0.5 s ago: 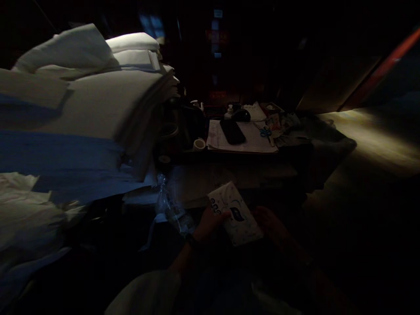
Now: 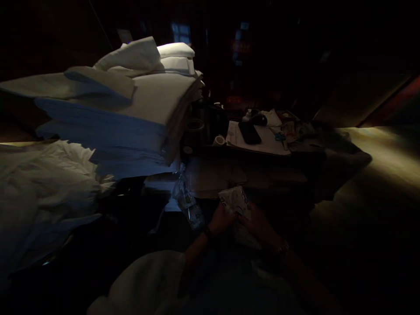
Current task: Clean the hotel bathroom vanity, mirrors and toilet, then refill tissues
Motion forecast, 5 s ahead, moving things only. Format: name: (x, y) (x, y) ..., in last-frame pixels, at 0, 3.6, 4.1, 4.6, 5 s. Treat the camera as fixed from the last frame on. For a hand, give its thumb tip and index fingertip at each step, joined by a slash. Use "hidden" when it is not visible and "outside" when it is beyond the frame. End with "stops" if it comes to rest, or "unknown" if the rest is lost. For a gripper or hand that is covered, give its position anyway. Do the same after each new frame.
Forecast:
left hand: (238, 213)/(232, 199) (212, 218)/(227, 213) unknown

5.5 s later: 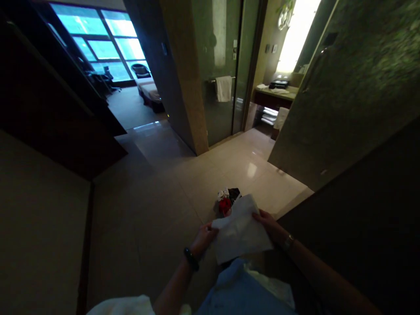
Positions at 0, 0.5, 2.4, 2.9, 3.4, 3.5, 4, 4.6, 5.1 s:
white folded paper sheet: (241, 230) (217, 162) hidden hidden (267, 88) (269, 87) (272, 79) stops
round white soap: hidden hidden hidden hidden hidden hidden hidden (273, 82) (282, 80)
chrome tap handle: hidden hidden (293, 70) (297, 79) (300, 86) stops
left hand: (224, 227)/(221, 229) (209, 150)/(212, 156) unknown
right hand: (252, 214)/(249, 213) (215, 151)/(216, 155) (281, 91)/(281, 92) unknown

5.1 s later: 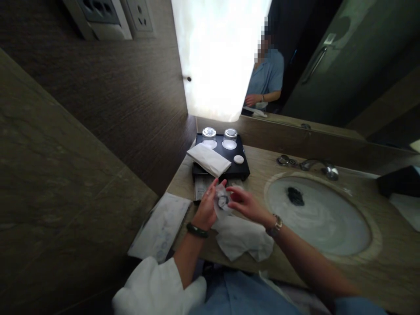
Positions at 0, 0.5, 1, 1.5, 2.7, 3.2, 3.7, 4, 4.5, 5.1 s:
small translucent amenity packet: (223, 199) (238, 188) hidden hidden hidden hidden hidden hidden hidden hidden
black amenity box drawer: (214, 191) (223, 192) (219, 183) (203, 175) stops
white cleaning cloth: (244, 239) (244, 239) (244, 239) (233, 228) outside outside outside outside (415, 252) (397, 231)
black square soap dish: (295, 196) (295, 196) (295, 196) (295, 196) (298, 194) (300, 207) (314, 215) (324, 214) (359, 218) (378, 234)
left hand: (216, 186)/(218, 178) (218, 211)/(219, 208) (221, 192)/(222, 189) (230, 191)/(228, 185) (293, 198)/(292, 194) (297, 199)/(301, 201) (312, 206)/(317, 207) (316, 206)/(318, 205) (347, 207)/(352, 208) (364, 221)/(352, 216)
right hand: (230, 194)/(228, 185) (242, 185)/(237, 183) (246, 197)/(239, 192) (233, 236)/(233, 229) (302, 196)/(300, 195) (300, 209)/(301, 210) (308, 203)/(304, 205) (327, 209)/(321, 203) (413, 243)/(404, 236) (407, 238)/(400, 235)

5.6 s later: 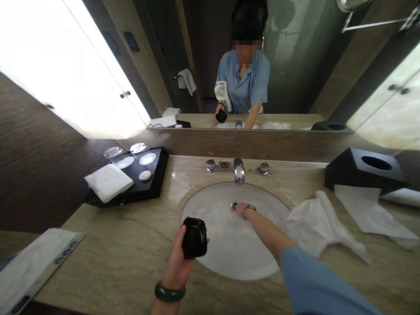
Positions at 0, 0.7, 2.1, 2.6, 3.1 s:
white cleaning cloth: (320, 224) (314, 228) (318, 259) (325, 208) (307, 224)
black square soap dish: (195, 238) (244, 203) (304, 165) (313, 165) (318, 165)
left hand: (188, 226)/(189, 218) (237, 199)/(240, 193) (290, 166)/(288, 159) (299, 168)/(295, 159) (295, 215)/(288, 202)
right hand: (233, 215)/(235, 213) (312, 232)/(305, 217) (335, 283)/(324, 266) (326, 218)/(315, 203) (321, 230)/(307, 219)

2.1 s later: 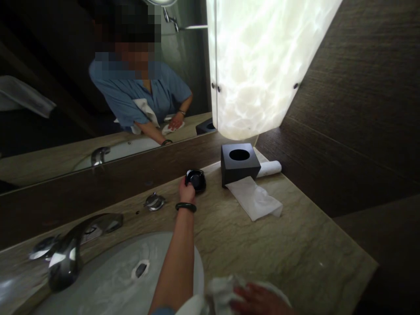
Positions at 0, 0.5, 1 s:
white cleaning cloth: (230, 296) (231, 214) (219, 247)
black square soap dish: (196, 181) (204, 178) (193, 187)
left hand: (191, 183)/(188, 175) (199, 182)/(195, 172) (181, 275)/(178, 252)
right hand: outside/(230, 312) (233, 227)/(220, 217) (229, 248)/(214, 245)

